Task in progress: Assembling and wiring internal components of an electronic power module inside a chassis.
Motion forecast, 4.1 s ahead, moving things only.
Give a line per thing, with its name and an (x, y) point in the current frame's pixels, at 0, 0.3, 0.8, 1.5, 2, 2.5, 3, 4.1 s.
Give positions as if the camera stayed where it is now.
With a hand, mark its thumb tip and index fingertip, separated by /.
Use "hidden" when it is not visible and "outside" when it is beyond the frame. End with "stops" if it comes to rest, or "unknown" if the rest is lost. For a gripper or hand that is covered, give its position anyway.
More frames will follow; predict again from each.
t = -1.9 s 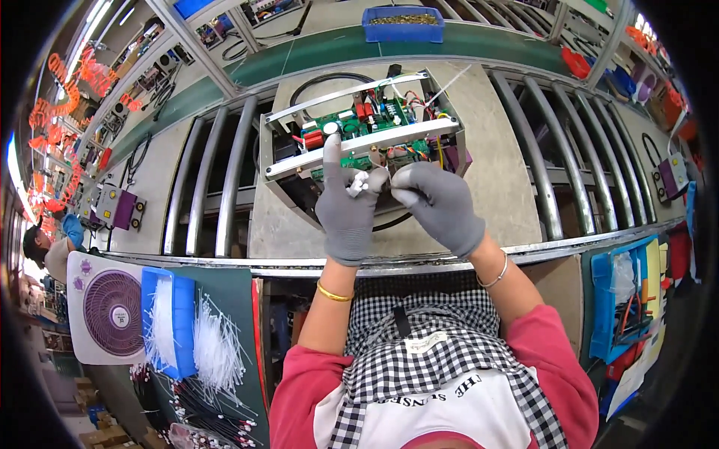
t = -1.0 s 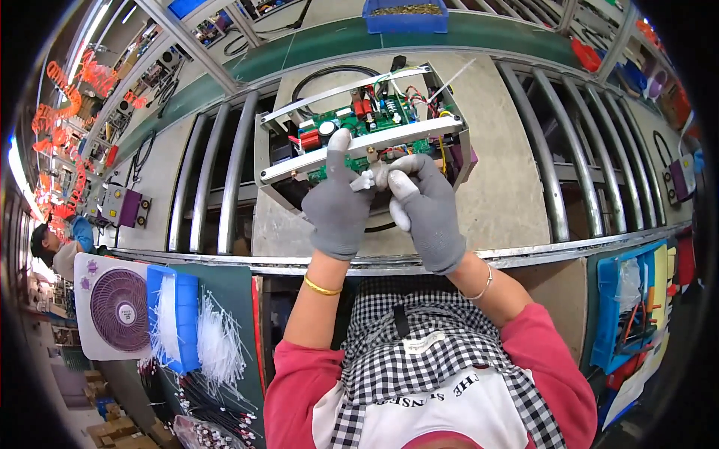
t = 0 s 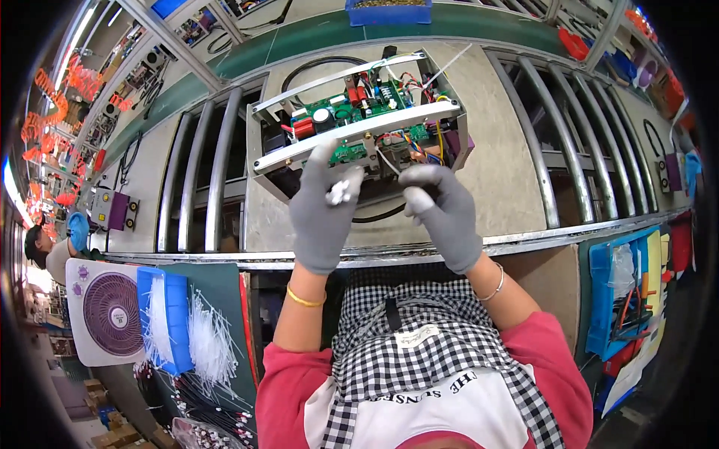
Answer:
bundle of white zip ties: (339, 193) (350, 216) (396, 273) (391, 233) (365, 204) (388, 208) (371, 211) (371, 196)
white zip tie: hidden hidden hidden hidden (431, 167) (412, 175) (406, 175) (411, 170)
left hand: (357, 173)/(335, 141) (375, 212)/(377, 202) (409, 272)/(427, 259) (408, 237)/(420, 229) (384, 199)/(392, 213) (388, 212)/(378, 178) (387, 210)/(377, 186) (392, 187)/(398, 203)
right hand: (410, 189)/(407, 172) (385, 187)/(400, 180) (400, 204)/(403, 198) (413, 226)/(416, 218) (462, 168)/(460, 158) (446, 176)/(448, 165) (438, 183)/(440, 172) (438, 166)/(438, 155)

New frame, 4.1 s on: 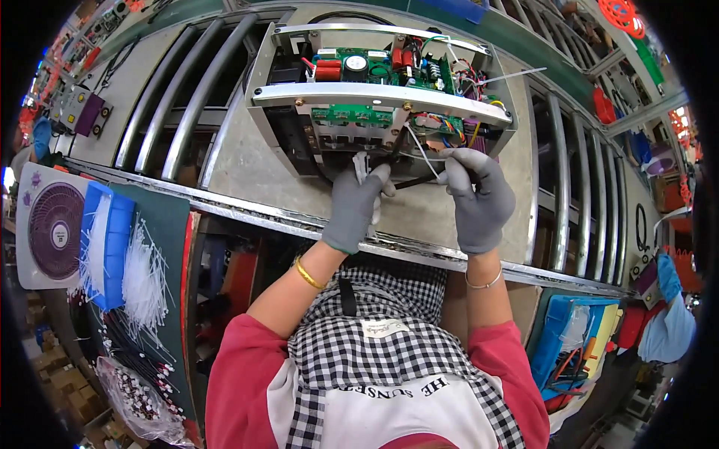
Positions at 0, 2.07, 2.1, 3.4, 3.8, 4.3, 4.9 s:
white zip tie: (420, 157) (402, 156) (401, 155) (383, 168) (386, 166) (389, 173) (388, 163)
left hand: (388, 166)/(387, 185) (391, 159)/(392, 161) (390, 158)/(392, 160) (380, 176)/(380, 191) (386, 175)/(382, 191) (383, 169)/(382, 184) (379, 157)/(384, 167)
right hand: (450, 164)/(454, 153) (431, 157)/(442, 138) (430, 157)/(442, 137) (399, 162)/(402, 148) (403, 158)/(408, 146) (404, 163)/(404, 150) (405, 162)/(404, 151)

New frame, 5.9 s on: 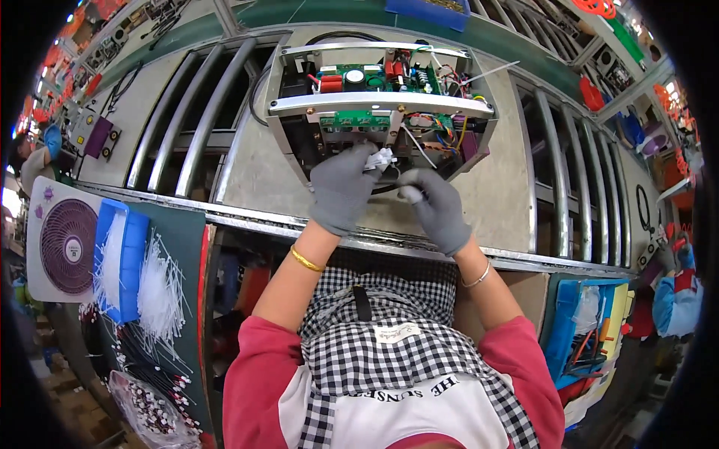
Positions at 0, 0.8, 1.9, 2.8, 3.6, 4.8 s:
bundle of white zip ties: (381, 161) (381, 160) (307, 185) (345, 193) (346, 206) (347, 187)
left hand: (389, 163)/(375, 149) (385, 164)/(378, 148) (304, 184)/(320, 160) (346, 196)/(347, 175) (345, 213)/(353, 185) (354, 188)/(340, 182)
right hand: (404, 191)/(404, 183) (386, 180)/(384, 180) (398, 196)/(392, 199) (396, 178)/(399, 181) (448, 187)/(439, 184) (411, 184)/(407, 169)

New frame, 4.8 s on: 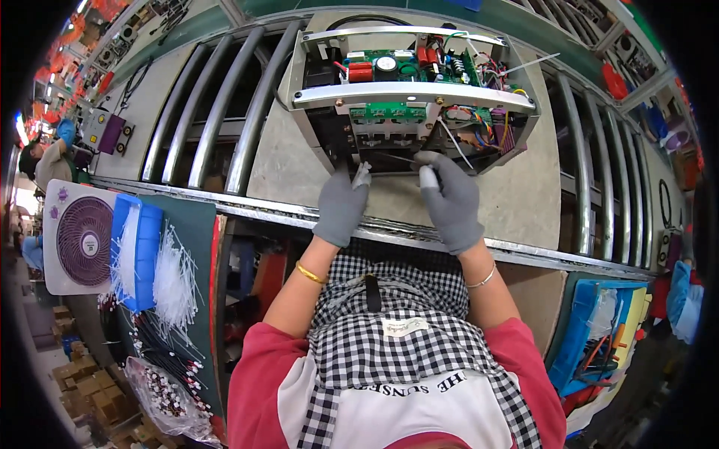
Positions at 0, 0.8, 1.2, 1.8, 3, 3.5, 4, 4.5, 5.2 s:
open metal chassis with circuit boards: (409, 99) (409, 99) (409, 99) (409, 99) (409, 99) (409, 99) (409, 99) (428, 101) (472, 118)
bundle of white zip ties: (362, 175) (363, 167) (358, 166) (362, 170) (354, 200) (354, 199) (352, 186) (351, 171) (392, 180)
white zip tie: (402, 158) (384, 160) (390, 160) (380, 164) (371, 176) (369, 174) (373, 175) (373, 172) (409, 177)
left hand: (369, 176)/(355, 170) (376, 173)/(376, 169) (374, 172)/(373, 165) (369, 172)/(351, 164) (363, 171)/(365, 174) (360, 171)/(364, 172) (374, 177)/(375, 189) (364, 168)/(330, 153) (396, 179)/(380, 166)
right hand: (426, 173)/(422, 158) (397, 166)/(395, 154) (413, 164)/(411, 156) (393, 162)/(393, 152) (387, 182)/(388, 169) (381, 181)/(387, 171) (383, 182)/(383, 173) (403, 163)/(395, 164) (417, 185)/(408, 188)

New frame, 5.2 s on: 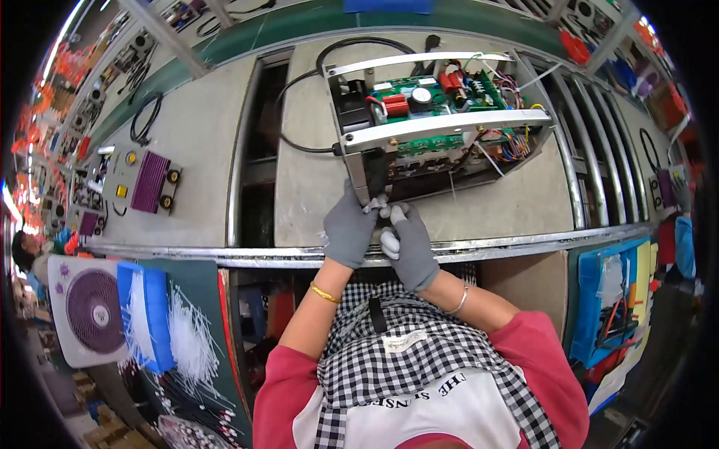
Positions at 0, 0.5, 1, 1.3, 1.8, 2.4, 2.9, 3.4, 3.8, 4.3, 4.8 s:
open metal chassis with circuit boards: (436, 126) (416, 114) (423, 106) (423, 106) (423, 106) (418, 107) (396, 125) (387, 128) (372, 130) (320, 155) (393, 160)
bundle of white zip ties: (373, 204) (346, 185) (447, 215) (482, 206) (434, 216) (325, 171) (321, 78) (268, 180) (302, 236) (316, 111) outside
white zip tie: (385, 202) (379, 188) (380, 184) (380, 184) (380, 184) (380, 184) hidden hidden hidden hidden hidden
white zip tie: hidden hidden hidden hidden (537, 176) (511, 189) (480, 203) (458, 55) (472, 60) (489, 66) (504, 72)
left hand: (376, 203)/(358, 194) (360, 186)/(347, 171) (443, 216)/(457, 176) (483, 208)/(497, 175) (444, 194)/(457, 157) (339, 162)/(328, 159) (336, 80)/(333, 78) (299, 165)/(302, 161) (319, 221)/(313, 207) (213, 138)/(226, 134) outside
right hand: (397, 206)/(389, 211) (400, 193)/(387, 196) (475, 203)/(467, 194) (507, 214)/(506, 204) (559, 205)/(550, 196) (491, 88)/(486, 84) (504, 202)/(493, 202) (494, 83)/(481, 80) (439, 69)/(428, 72) (502, 192)/(487, 191) (519, 78)/(518, 77)

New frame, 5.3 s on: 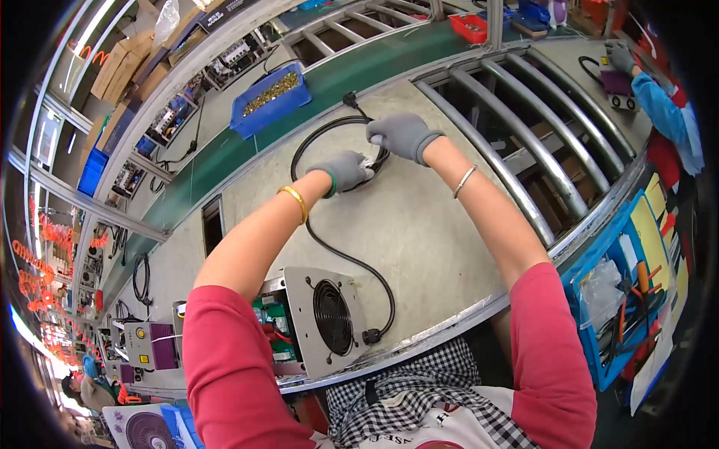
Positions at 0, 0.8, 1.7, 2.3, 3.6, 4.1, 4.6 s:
open metal chassis with circuit boards: (286, 322) (286, 322) (286, 322) (286, 322) (286, 322) (273, 313) (292, 280)
bundle of white zip ties: (368, 165) (367, 138) (388, 148) (394, 150) hidden (215, 375) (283, 371)
white zip tie: (379, 150) (382, 167) (400, 163) (405, 169) (401, 166) (401, 166) hidden
black power cord: (337, 148) (359, 148) (377, 152) (376, 151) (342, 172) stops
left hand: (374, 173)/(364, 169) (379, 149)/(384, 152) (403, 157)/(405, 163) (402, 161)/(403, 166) (255, 240)/(248, 183) (216, 364)/(208, 348) (290, 363)/(292, 351)
right hand: (377, 138)/(378, 138) (387, 174)/(387, 186) (406, 169)/(406, 153) (414, 161)/(414, 155) (414, 181)/(413, 169) (354, 333)/(365, 289) (394, 274)/(402, 265)

